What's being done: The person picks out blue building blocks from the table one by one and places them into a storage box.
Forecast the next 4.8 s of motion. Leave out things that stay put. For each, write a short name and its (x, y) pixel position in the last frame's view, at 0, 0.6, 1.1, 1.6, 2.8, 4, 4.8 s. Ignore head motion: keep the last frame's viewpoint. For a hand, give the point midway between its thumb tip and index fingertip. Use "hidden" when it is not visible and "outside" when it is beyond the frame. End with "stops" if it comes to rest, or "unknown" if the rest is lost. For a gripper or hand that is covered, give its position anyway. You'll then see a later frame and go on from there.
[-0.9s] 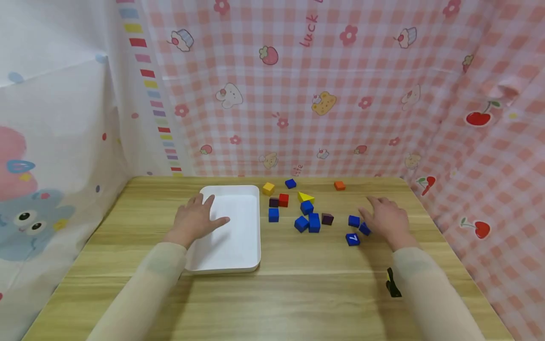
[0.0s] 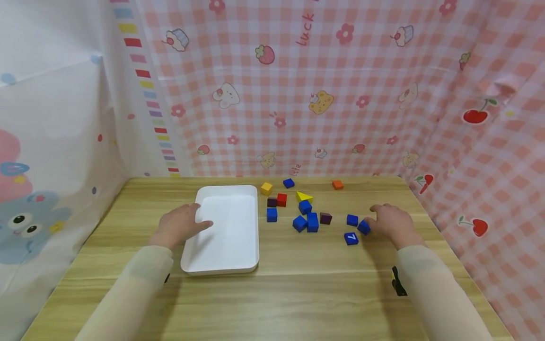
blue cube: (364, 227) (364, 227) (364, 226) (364, 224) (362, 213) (263, 218) (237, 246)
left hand: (207, 212) (199, 217) (201, 219) (198, 221) stops
right hand: (363, 212) (362, 217) (359, 219) (357, 221) (355, 209) (261, 213) (237, 241)

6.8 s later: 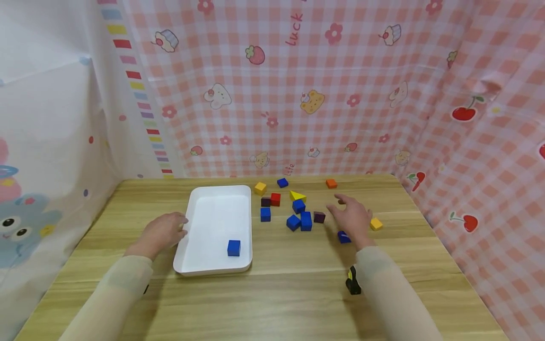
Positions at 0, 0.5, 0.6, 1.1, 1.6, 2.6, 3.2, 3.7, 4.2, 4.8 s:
flat blue square tile: (345, 218) (345, 218) (345, 218) (345, 218) (345, 218) (344, 217) (344, 214) (338, 203) (326, 202) (304, 206)
right hand: (328, 198) (344, 205) (345, 207) (343, 211) (341, 213) (339, 214) (339, 210) (333, 200) (321, 200) (299, 203)

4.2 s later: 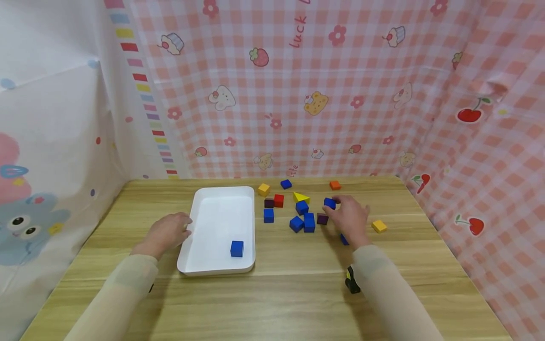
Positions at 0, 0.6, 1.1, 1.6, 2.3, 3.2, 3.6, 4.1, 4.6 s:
flat blue square tile: (330, 204) (307, 207) (278, 213) (250, 221) (238, 227) (241, 231) stops
right hand: (325, 201) (303, 205) (275, 209) (248, 219) (238, 224) (255, 207) (271, 202) (298, 200) (335, 211)

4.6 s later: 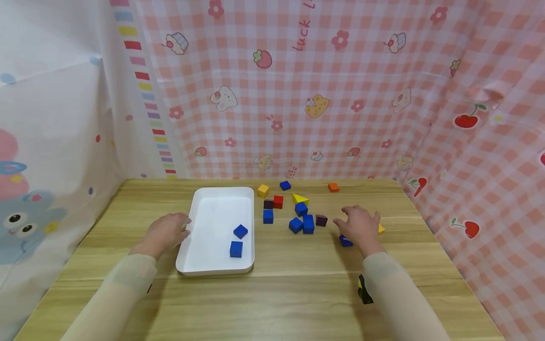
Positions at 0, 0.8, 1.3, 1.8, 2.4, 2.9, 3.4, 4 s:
blue tile with number 7: (346, 241) (346, 239) (346, 240) (344, 241) (320, 239) (298, 240) (280, 244) (245, 255)
right hand: (334, 212) (344, 235) (341, 236) (339, 234) (315, 233) (294, 235) (277, 239) (243, 249)

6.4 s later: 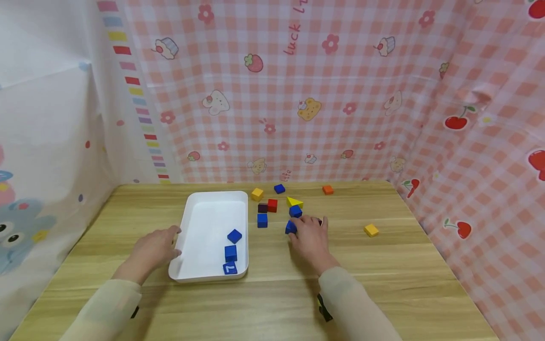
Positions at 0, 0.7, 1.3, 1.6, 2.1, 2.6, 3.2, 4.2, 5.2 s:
blue cube: (290, 227) (288, 230) (285, 234) (278, 235) (253, 237) (235, 237) (209, 253) stops
right hand: (288, 224) (285, 228) (283, 231) (276, 231) (252, 234) (236, 237) (209, 247) (221, 235) (269, 224)

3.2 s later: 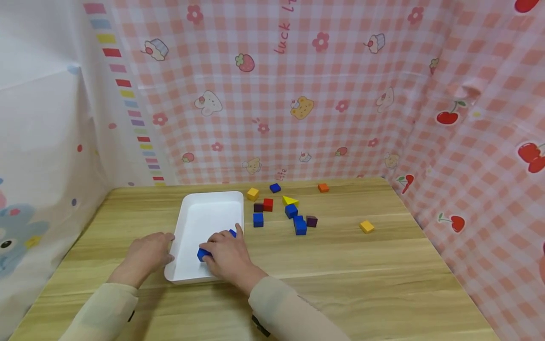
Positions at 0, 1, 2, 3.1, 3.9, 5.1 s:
blue cube: (301, 227) (301, 227) hidden (298, 226) (297, 227) (275, 225)
right hand: (204, 248) (217, 236) (264, 224) (292, 224) (291, 224) (270, 222)

